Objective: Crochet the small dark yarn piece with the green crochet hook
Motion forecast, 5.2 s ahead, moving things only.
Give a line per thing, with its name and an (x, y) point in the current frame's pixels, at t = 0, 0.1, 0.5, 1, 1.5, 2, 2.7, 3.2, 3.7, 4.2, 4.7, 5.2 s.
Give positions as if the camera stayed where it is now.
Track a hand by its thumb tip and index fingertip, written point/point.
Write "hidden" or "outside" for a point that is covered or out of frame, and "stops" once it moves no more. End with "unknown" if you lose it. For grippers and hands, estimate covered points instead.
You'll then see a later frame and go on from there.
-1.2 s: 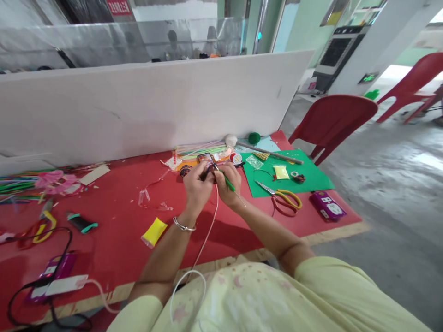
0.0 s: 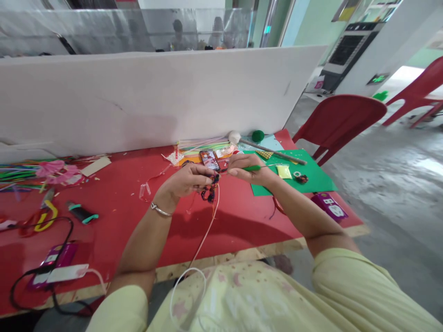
green crochet hook: (249, 169) (250, 170) (249, 177) (253, 177) (244, 174) (239, 177) (249, 175) (241, 173) (236, 172) (234, 167) (225, 159) (226, 157)
small dark crocheted yarn piece: (211, 186) (212, 187) (210, 187) (207, 187) (221, 178) (215, 188) (207, 190) (216, 179) (214, 176) (213, 172) (212, 178) (212, 174)
left hand: (212, 183)/(215, 177) (216, 180)/(217, 176) (216, 180)/(213, 177) (213, 183)/(214, 179) (223, 174)/(223, 165) (218, 177)/(218, 170) (211, 185)/(217, 178) (222, 173)/(222, 160) (219, 174)/(214, 156) (217, 173)/(212, 158) (211, 166)/(206, 163) (211, 160)/(205, 159)
right hand: (229, 174)/(229, 179) (230, 173)/(228, 178) (227, 179)/(224, 179) (231, 182)/(230, 184) (230, 163)/(224, 178) (229, 171)/(220, 177) (229, 183)/(225, 179) (226, 163)/(221, 176) (221, 163)/(219, 171) (218, 158)/(216, 171) (210, 174)/(211, 171) (209, 165)/(211, 168)

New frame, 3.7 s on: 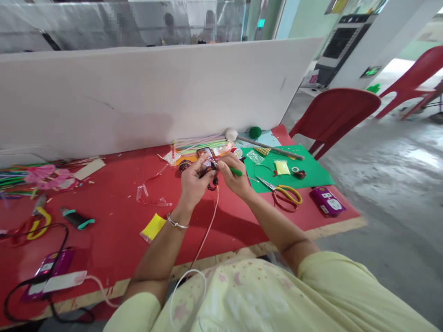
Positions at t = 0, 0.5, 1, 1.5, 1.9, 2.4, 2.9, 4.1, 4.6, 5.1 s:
green crochet hook: (235, 171) (233, 166) (223, 157) (224, 155) (218, 146) (223, 148) (220, 148) (220, 150) (223, 152) (222, 154)
small dark crocheted yarn piece: (213, 175) (212, 171) (211, 178) (210, 174) (207, 166) stops
left hand: (218, 173)/(211, 155) (215, 173)/(210, 157) (209, 165)/(204, 163) (209, 159)/(202, 158) (206, 153)/(200, 154) stops
right hand: (220, 162)/(218, 170) (216, 157)/(214, 170) (208, 174)/(209, 170) (207, 164)/(209, 167) (205, 161)/(208, 161) (212, 151)/(212, 151) (211, 156)/(210, 154) stops

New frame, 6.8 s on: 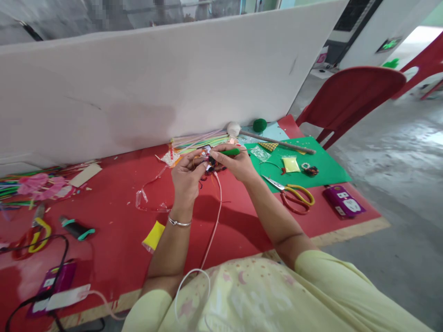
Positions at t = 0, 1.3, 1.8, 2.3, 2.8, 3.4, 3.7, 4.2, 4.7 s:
left hand: (209, 162)/(203, 152) (210, 162)/(206, 155) (212, 164)/(206, 155) (212, 165)/(206, 155) (212, 165)/(207, 155) (205, 162)/(199, 147) (196, 165)/(197, 165) (207, 162)/(204, 149) (203, 162)/(197, 150)

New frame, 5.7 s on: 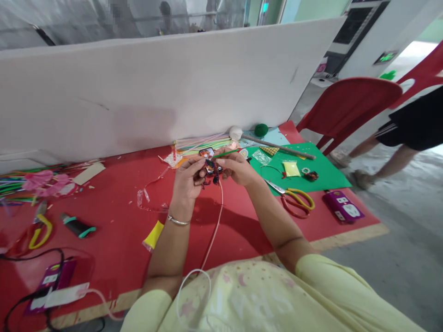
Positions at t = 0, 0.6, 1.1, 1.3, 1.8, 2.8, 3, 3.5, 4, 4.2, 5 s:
green crochet hook: (221, 155) (228, 159) (226, 162) (226, 162) (228, 161) (217, 156) (215, 155) (213, 152) (219, 155) (234, 158) (244, 159)
left hand: (207, 162)/(202, 161) (210, 167)/(207, 159) (206, 165)/(202, 152) (205, 165)/(202, 152) (205, 166)/(202, 152) (198, 162)/(195, 154) (198, 163)/(194, 153) (197, 161)/(193, 154) (200, 162)/(197, 154) (208, 164)/(205, 156) (209, 165)/(202, 152)
right hand: (216, 162)/(214, 158) (224, 145)/(219, 165) (219, 153)/(216, 165) (219, 153)/(215, 165) (220, 152)/(216, 167) (215, 173)/(216, 161) (219, 171)/(219, 160) (223, 169)/(218, 152) (220, 169)/(218, 158) (219, 161)/(218, 163) (223, 153)/(223, 163)

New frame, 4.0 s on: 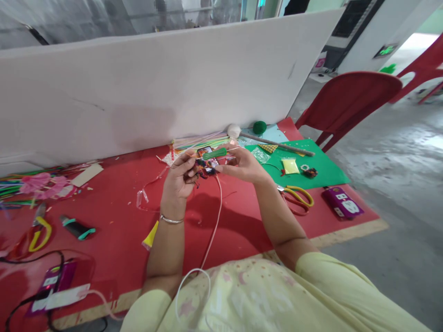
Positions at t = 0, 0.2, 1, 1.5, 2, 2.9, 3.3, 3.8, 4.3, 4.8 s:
green crochet hook: (215, 154) (231, 157) (241, 158) (242, 159) (263, 181) (281, 210) (284, 206) (283, 208) (276, 205) (269, 191)
small dark crocheted yarn piece: (206, 169) (211, 171) (208, 169) (208, 170) (231, 188) (256, 215) (260, 213) (261, 214) (258, 211) (254, 202)
left hand: (197, 162)/(193, 153) (205, 163)/(201, 155) (206, 164)/(199, 151) (207, 164)/(200, 151) (237, 185)/(232, 174) (218, 180)/(220, 181) (204, 167)/(204, 167) (186, 150)/(190, 159) (231, 179)/(230, 177) (253, 201)/(253, 200)
right hand: (216, 168)/(215, 157) (215, 160)/(215, 162) (219, 152)/(219, 162) (221, 159)/(220, 168) (245, 183)/(240, 173) (263, 218)/(269, 218) (265, 213)/(274, 218) (267, 215)/(275, 219) (259, 212)/(267, 217) (251, 203)/(253, 201)

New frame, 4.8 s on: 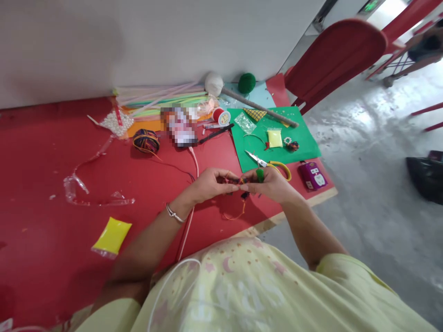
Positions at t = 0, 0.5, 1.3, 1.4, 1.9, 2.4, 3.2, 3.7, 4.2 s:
green crochet hook: (260, 174) (254, 134) (225, 128) (223, 131) (226, 133) (229, 128) (233, 128) (239, 125) (242, 127)
small dark crocheted yarn piece: (242, 187) (214, 169) (182, 155) (182, 155) (180, 153) (184, 151) (184, 153) (187, 146) (185, 143)
left hand: (242, 189)/(241, 184) (214, 157)/(209, 157) (167, 135)/(163, 137) (168, 135)/(163, 139) (171, 133)/(167, 135) (174, 132)/(168, 135) (176, 133)/(171, 136) (169, 142)/(161, 131) (171, 130)/(170, 122)
right hand: (240, 191)/(239, 184) (238, 127)/(226, 143) (197, 124)/(190, 125) (194, 129)/(188, 129) (194, 123)/(186, 140) (199, 123)/(190, 140) (202, 118)/(191, 133) (205, 114)/(200, 133) (210, 117)/(202, 138)

